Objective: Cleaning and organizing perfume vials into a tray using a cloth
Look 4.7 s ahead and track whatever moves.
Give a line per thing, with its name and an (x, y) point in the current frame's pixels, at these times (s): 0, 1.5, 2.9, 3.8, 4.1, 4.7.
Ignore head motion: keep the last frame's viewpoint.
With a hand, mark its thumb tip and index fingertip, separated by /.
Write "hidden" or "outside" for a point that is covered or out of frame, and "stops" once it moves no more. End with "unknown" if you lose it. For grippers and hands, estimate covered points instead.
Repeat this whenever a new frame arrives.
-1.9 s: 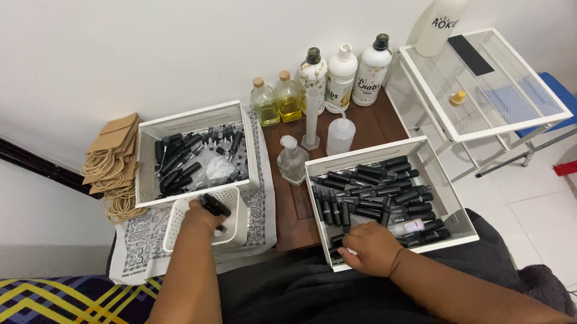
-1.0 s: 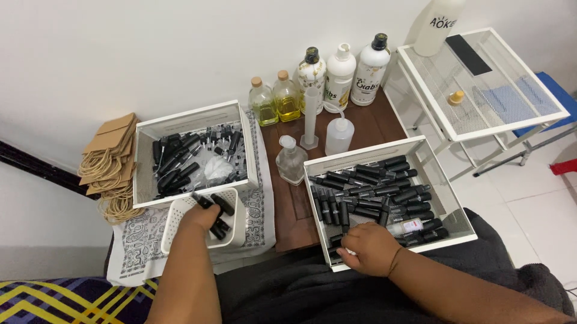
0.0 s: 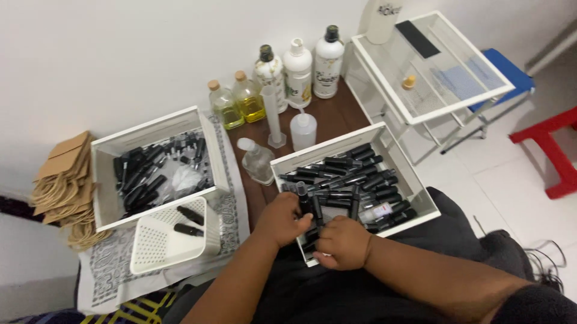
black perfume vial: (190, 214) (190, 214) (193, 199) (175, 187) (170, 184) hidden
black perfume vial: (188, 230) (176, 226) hidden hidden hidden hidden
small white cloth: (323, 256) (325, 232) (333, 208) (328, 211) stops
left hand: (310, 219)/(303, 210) (183, 238)/(168, 226) (209, 204)/(203, 198) (161, 192)/(161, 194) (176, 199)/(153, 192) (264, 220)/(268, 212)
right hand: (314, 254)/(325, 249) (317, 234)/(325, 231) (319, 213)/(328, 205) (316, 214)/(326, 212) (316, 213)/(325, 210) (317, 222)/(324, 206)

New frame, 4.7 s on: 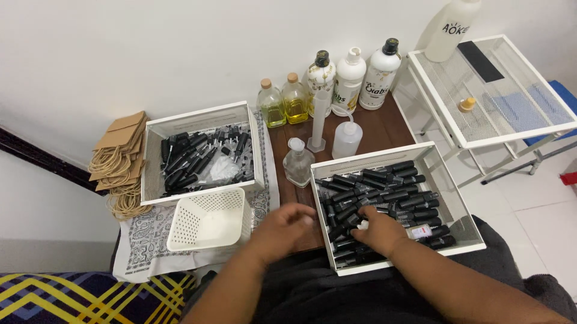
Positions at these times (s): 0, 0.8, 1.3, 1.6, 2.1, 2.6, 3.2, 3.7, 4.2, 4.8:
black perfume spray vial: hidden (363, 228) (313, 242) (318, 251) (310, 248) (300, 243) (311, 241) (311, 258) (305, 243) (309, 255)
small white cloth: (362, 225) (380, 216) (336, 245) (308, 252) (305, 241) (296, 281) (289, 276) (301, 243) (296, 277) (298, 252)
clear vial cap: hidden (365, 214) (307, 216) (317, 222) (309, 219) (297, 221) (314, 222) (318, 223) (302, 220) (310, 224)
left hand: (307, 221)/(310, 213) (317, 239)/(318, 229) (309, 235)/(323, 230) (313, 243)/(328, 242) (299, 231)/(322, 242) (289, 240)/(315, 226) (304, 231)/(312, 237) (307, 235)/(315, 239) (300, 229)/(316, 231) (300, 231)/(309, 236)
right hand: (353, 232)/(360, 217) (366, 220)/(363, 211) (342, 255)/(335, 241) (316, 266)/(313, 265) (308, 257)/(318, 260) (304, 275)/(300, 269) (299, 267)/(305, 267) (302, 258)/(306, 256) (305, 272)/(305, 271) (302, 266)/(303, 264)

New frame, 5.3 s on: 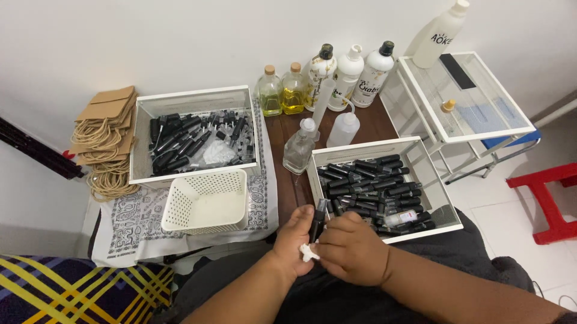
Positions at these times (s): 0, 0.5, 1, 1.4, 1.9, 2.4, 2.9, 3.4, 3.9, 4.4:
black perfume spray vial: (317, 223) (318, 211) (334, 222) (330, 233) (334, 234) (337, 235) (346, 243) (315, 230) (309, 225) (310, 227)
small white cloth: (308, 253) (315, 236) (349, 221) (350, 230) (351, 242) (352, 252) (343, 237) (332, 219) (326, 218) (332, 210)
clear vial cap: (322, 205) (321, 191) (337, 216) hidden hidden hidden hidden (336, 236) (326, 233) (326, 235)
left hand: (313, 210)/(315, 209) (314, 209)/(319, 211) (331, 227)/(333, 224) (336, 236)/(332, 238) (346, 248)/(343, 262) (336, 242)/(329, 232) (340, 245)/(336, 258) (305, 211)/(323, 215) (300, 207)/(318, 211) (299, 207)/(318, 210)
right hand: (321, 248)/(318, 242) (323, 239)/(323, 236) (354, 209)/(344, 205) (333, 227)/(352, 244) (341, 236)/(355, 245) (333, 212)/(345, 240) (358, 222)/(363, 228) (329, 248)/(330, 230) (329, 246)/(321, 219) (341, 225)/(332, 207)

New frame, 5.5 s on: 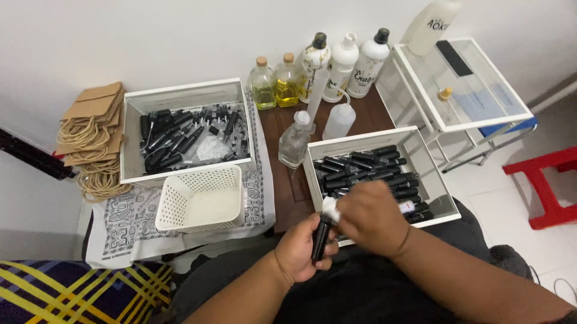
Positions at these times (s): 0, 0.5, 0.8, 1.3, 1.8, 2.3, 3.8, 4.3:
black perfume spray vial: (320, 238) (317, 243) (318, 244) (321, 238) (317, 221) (314, 220) (318, 243) (323, 247)
small white cloth: (331, 210) (326, 221) (333, 217) (331, 207) (314, 254) (314, 252) (318, 236) (331, 249)
left hand: (319, 215)/(330, 226) (316, 213)/(322, 221) (312, 216)/(326, 222) (315, 212)/(326, 218) (311, 210)/(325, 214) (308, 210)/(322, 216) (312, 219)/(319, 225) (316, 225)/(328, 237)
right hand: (331, 226)/(334, 221) (332, 228)/(332, 222) (338, 222)/(336, 214) (330, 224)/(333, 223) (326, 247)/(325, 246) (322, 248)/(325, 245) (328, 241)/(328, 239) (340, 256)/(334, 251)

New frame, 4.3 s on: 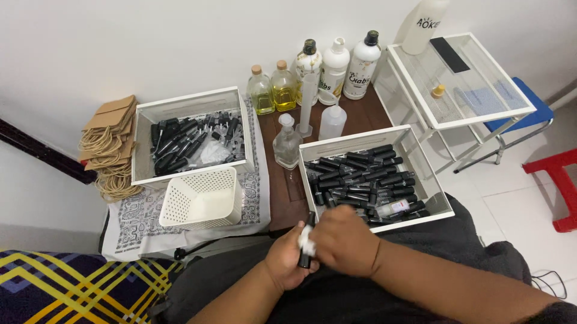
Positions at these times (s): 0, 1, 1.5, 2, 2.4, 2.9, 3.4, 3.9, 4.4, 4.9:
black perfume spray vial: (307, 241) (309, 245) (302, 237) (308, 241) (302, 240) (290, 229) (289, 226) stops
small white cloth: (307, 240) (312, 257) (306, 247) (324, 213) (325, 221) (327, 221) (327, 218) (316, 225) (314, 231) (321, 225)
left hand: (301, 220)/(313, 232) (300, 230)/(313, 233) (294, 220)/(313, 226) (303, 220)/(312, 226) (292, 223)/(307, 225) (282, 210)/(297, 219) (302, 224)/(294, 216) (304, 219)/(291, 215) (304, 216)/(291, 216) (307, 220)/(293, 217)
right hand: (316, 247)/(310, 242) (321, 254)/(316, 248) (317, 247)/(310, 244) (327, 215)/(323, 208) (327, 221)/(322, 215) (327, 221)/(322, 215) (324, 223)/(323, 219) (312, 230)/(308, 216) (309, 232)/(305, 225) (316, 227)/(314, 222)

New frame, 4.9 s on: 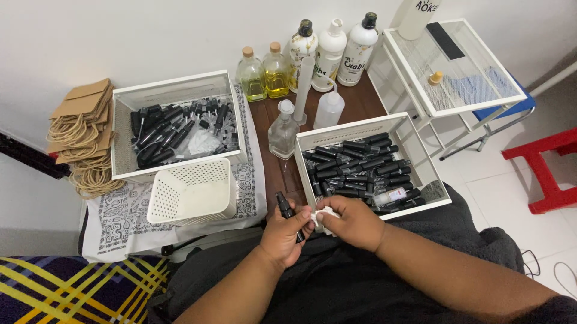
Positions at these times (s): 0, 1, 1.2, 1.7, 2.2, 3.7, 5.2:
black perfume spray vial: (289, 216) (290, 212) (291, 213) (291, 213) (290, 211) (305, 221) (298, 214)
small white cloth: (325, 215) (326, 215) (325, 216) (317, 216) (325, 220) (332, 227) (327, 218)
left hand: (310, 210)/(294, 207) (313, 212)/(296, 208) (312, 212)/(297, 209) (306, 206)/(296, 208) (315, 213)/(299, 209) (324, 224)/(317, 218) (318, 219)/(312, 213)
right hand: (319, 218)/(317, 212) (322, 216)/(323, 214) (321, 218)/(320, 214) (322, 217)/(317, 209) (326, 220)/(323, 214) (326, 224)/(329, 225) (327, 220)/(325, 218)

